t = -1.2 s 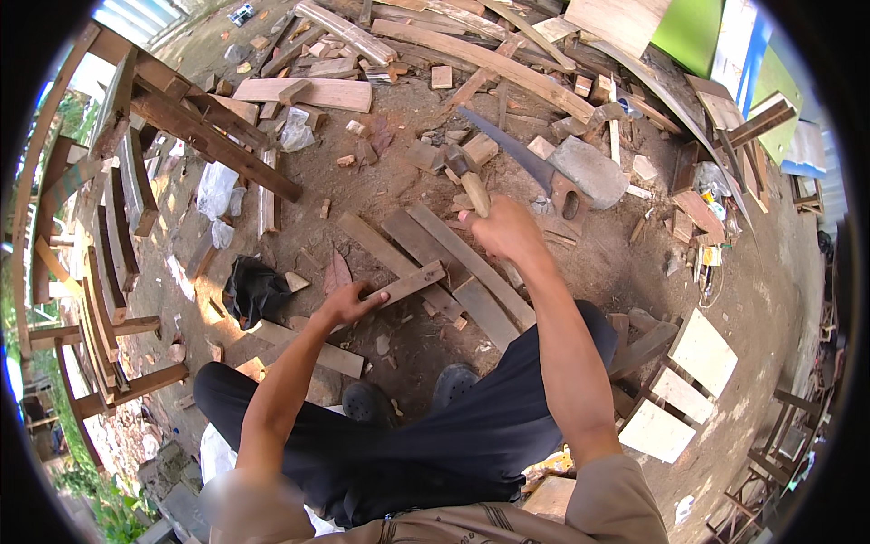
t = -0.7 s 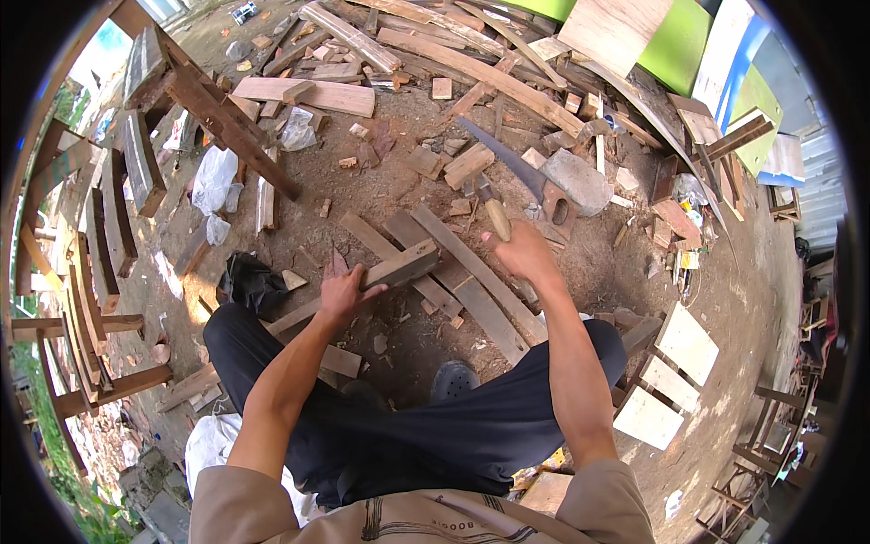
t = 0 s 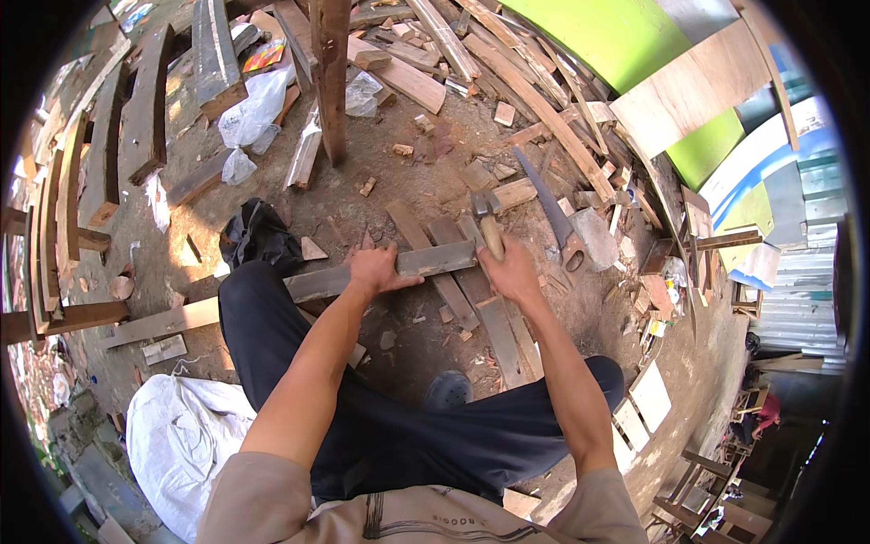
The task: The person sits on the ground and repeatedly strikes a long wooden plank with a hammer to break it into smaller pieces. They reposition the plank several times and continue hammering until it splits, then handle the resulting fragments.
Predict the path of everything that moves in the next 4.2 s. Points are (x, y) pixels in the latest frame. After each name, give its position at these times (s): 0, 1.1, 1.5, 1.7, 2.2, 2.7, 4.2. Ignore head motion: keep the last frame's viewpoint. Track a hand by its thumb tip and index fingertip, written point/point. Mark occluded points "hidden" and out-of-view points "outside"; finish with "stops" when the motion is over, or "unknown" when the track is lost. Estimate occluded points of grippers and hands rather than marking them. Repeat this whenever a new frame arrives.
hammer with wooden handle: (488, 228) (543, 268) (542, 278) (537, 265) (492, 250) (494, 246) (487, 204)
long wooden plank: (326, 283) (361, 275) (372, 279) (376, 279) (374, 278) stops
left hand: (421, 283)/(391, 250) (453, 274)/(431, 256) (455, 284)/(445, 246) (451, 285)/(447, 243) (447, 283)/(444, 248) (435, 285)/(436, 250) (437, 288)/(437, 251)
right hand: (480, 248)/(490, 248) (526, 279)/(536, 286) (526, 293)/(536, 297) (522, 280)/(534, 281) (479, 261)/(496, 264) (482, 258)/(490, 271) (488, 218)/(493, 226)

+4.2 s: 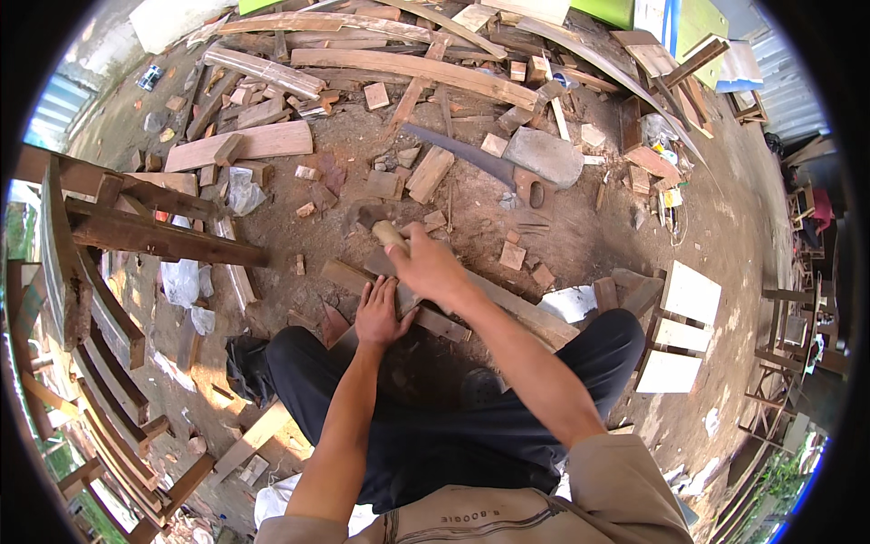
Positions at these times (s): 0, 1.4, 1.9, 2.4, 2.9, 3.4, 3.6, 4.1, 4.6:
hammer with wooden handle: (385, 231) (513, 228) (497, 261) (486, 254) (473, 250) (480, 246) (486, 237) (446, 232) (466, 227)
long wooden plank: (347, 343) (373, 298) (385, 295) stops
left hand: (412, 311)/(391, 280) (375, 325)/(347, 311) (400, 305)/(365, 306) stops
right hand: (390, 248)/(409, 241) (514, 254)/(524, 250) (481, 272)/(492, 262) (475, 270)/(485, 274) (470, 267)/(483, 260) (479, 264)/(490, 264) (475, 255)/(487, 252) (446, 258)/(467, 245) (459, 252)/(483, 241)

